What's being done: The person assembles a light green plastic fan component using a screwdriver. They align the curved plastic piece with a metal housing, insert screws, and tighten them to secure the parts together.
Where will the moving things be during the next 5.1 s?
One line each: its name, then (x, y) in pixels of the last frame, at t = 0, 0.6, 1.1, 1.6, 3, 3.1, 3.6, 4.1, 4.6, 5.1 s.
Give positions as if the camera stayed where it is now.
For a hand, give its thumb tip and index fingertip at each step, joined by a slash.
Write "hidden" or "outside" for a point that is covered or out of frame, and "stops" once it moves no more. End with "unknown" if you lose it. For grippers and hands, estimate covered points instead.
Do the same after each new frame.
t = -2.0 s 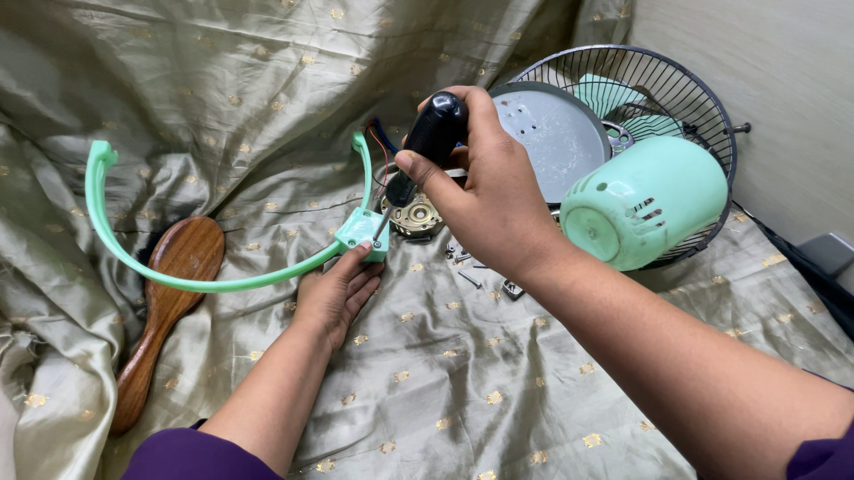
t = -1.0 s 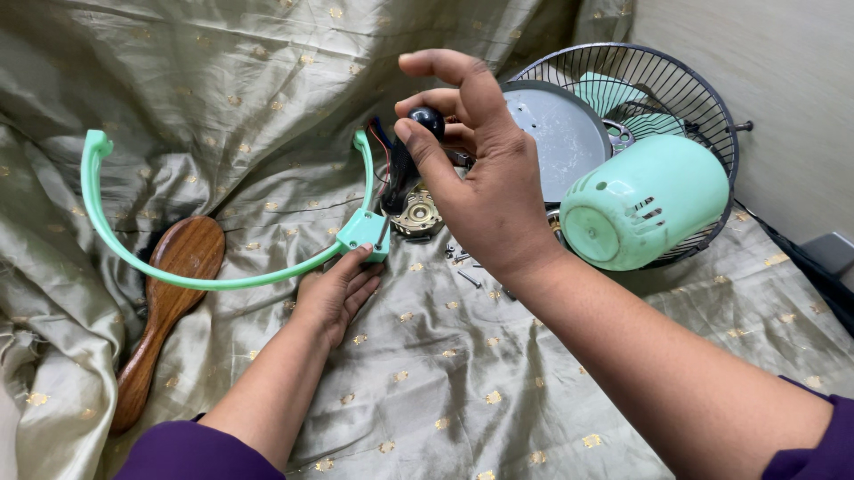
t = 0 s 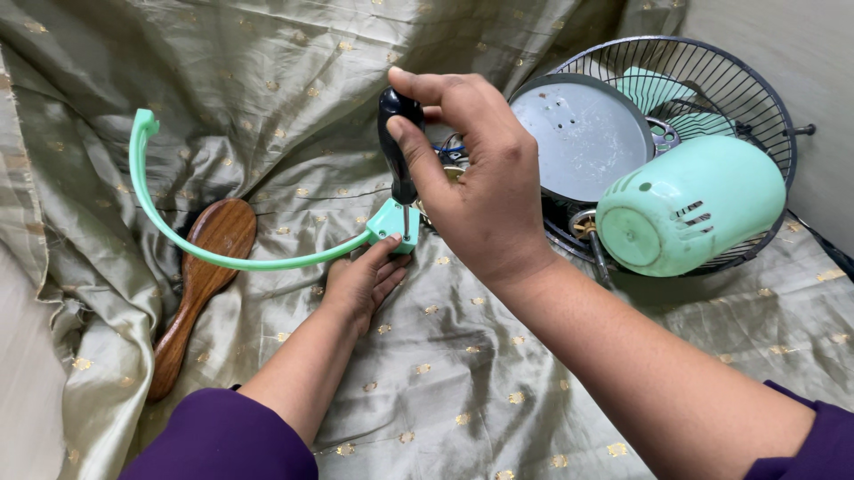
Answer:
black-handled screwdriver: (400, 157) (412, 159) (402, 152) (400, 152) (439, 156) (438, 154) (437, 158) (427, 153) (424, 167) (433, 164)
left hand: (394, 240)/(388, 238) (394, 241)/(389, 241) (394, 241)/(389, 240) (393, 241)/(386, 240) (401, 249)/(380, 241) (401, 246)/(398, 249) (395, 239)/(389, 244) (394, 246)/(392, 249) (405, 255)/(371, 229) (391, 237)/(369, 238)
right hand: (393, 123)/(398, 85) (391, 115)/(416, 92) (397, 122)/(403, 80) (397, 114)/(408, 90) (433, 103)/(453, 74) (454, 114)/(453, 73) (410, 154)/(431, 109) (403, 149)/(409, 92) (409, 168)/(416, 113) (420, 166)/(434, 118)

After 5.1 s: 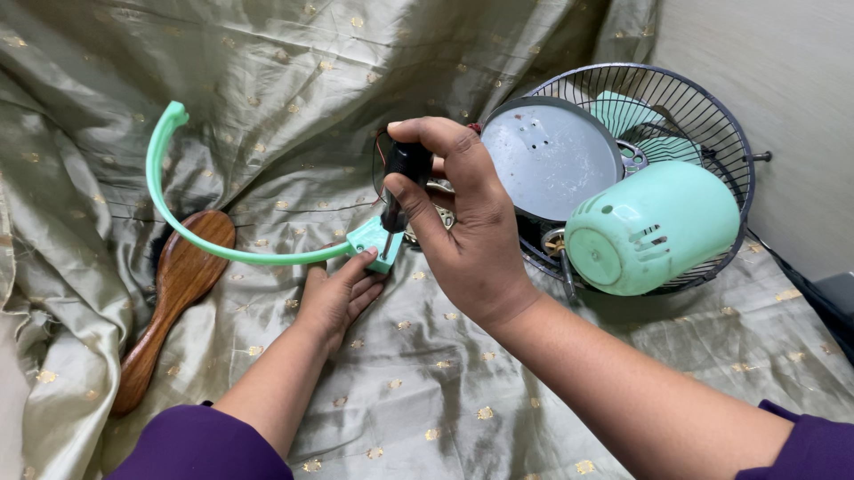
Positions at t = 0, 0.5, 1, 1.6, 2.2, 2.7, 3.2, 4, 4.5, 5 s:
black-handled screwdriver: (402, 184) (411, 184) (406, 184) (407, 172) (412, 173) (405, 176) (377, 181) (373, 182) (377, 176) (396, 180)
right hand: (389, 186)/(402, 140) (405, 175)/(421, 127) (396, 181)/(413, 136) (412, 153)/(416, 109) (423, 141)/(425, 107) (422, 145)/(405, 102) (371, 153)/(371, 124) (344, 157)/(347, 129) (367, 156)/(361, 121) (398, 184)/(397, 127)

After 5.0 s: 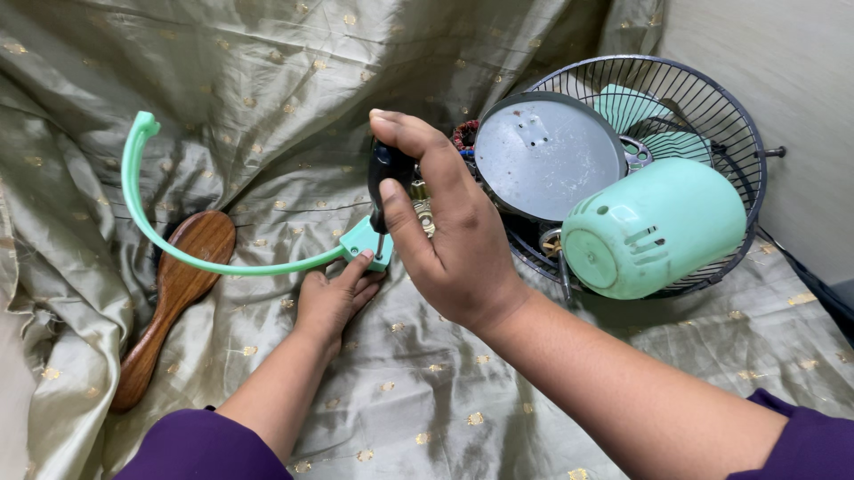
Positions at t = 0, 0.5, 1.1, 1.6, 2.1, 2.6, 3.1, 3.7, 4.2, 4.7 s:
light green curved plastic fan bracket: (362, 243) (360, 245) (357, 247) (355, 237) (362, 237) (358, 243) (355, 243) (357, 244) (373, 235) (419, 215)
black-handled screwdriver: (384, 187) (380, 188) (363, 184) (379, 149) (385, 139) (363, 161) (417, 224) (441, 283) (480, 308) (478, 268)
left hand: (367, 253)/(362, 259) (363, 254)/(364, 260) (362, 254)/(369, 253) (364, 268)/(350, 245) (365, 272)/(356, 254) (349, 265)/(351, 255) (361, 261)/(339, 256) (371, 272)/(334, 248) (383, 249)/(336, 230) (420, 229)/(393, 227)
right hand: (387, 191)/(385, 132) (340, 199)/(357, 136) (323, 190)/(349, 142) (374, 132)/(381, 63) (374, 106)/(386, 40) (338, 140)/(356, 75) (416, 228)/(410, 189) (446, 304)/(443, 271) (456, 291)/(459, 293) (437, 235)/(439, 237)

